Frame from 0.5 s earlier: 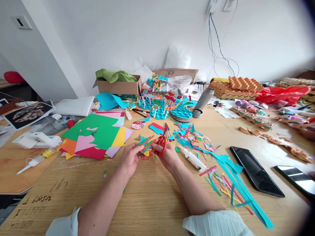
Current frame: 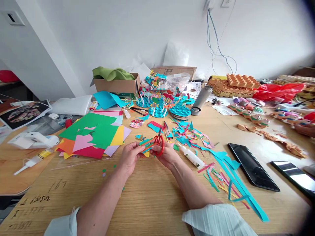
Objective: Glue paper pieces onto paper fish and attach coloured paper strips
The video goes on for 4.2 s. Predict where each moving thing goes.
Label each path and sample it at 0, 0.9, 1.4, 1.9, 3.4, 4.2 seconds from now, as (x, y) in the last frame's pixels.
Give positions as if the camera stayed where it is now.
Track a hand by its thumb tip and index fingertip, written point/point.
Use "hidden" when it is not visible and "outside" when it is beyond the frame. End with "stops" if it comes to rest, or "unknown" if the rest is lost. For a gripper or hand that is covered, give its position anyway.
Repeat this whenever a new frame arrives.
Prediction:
red-handled scissors: (159, 140) (159, 141) (159, 142) (148, 151) stops
bunch of coloured paper strips: (146, 146) (146, 146) (142, 142) (133, 137) (135, 138) (135, 139)
left hand: (147, 146)/(145, 147) (148, 147)/(147, 146) (142, 143)/(140, 143) (136, 138)/(133, 140) stops
right hand: (150, 146)/(152, 143) (150, 147)/(152, 143) (152, 138)/(151, 143) (144, 151)/(149, 157) stops

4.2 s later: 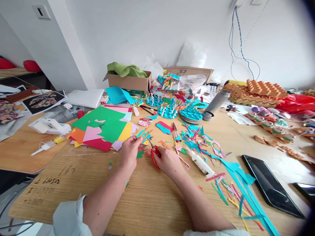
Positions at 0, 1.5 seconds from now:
red-handled scissors: (154, 152) (166, 145)
bunch of coloured paper strips: (143, 136) (151, 142)
left hand: (145, 138)/(141, 139) (156, 146)/(154, 146)
right hand: (152, 151)/(157, 158) (154, 145)/(159, 145)

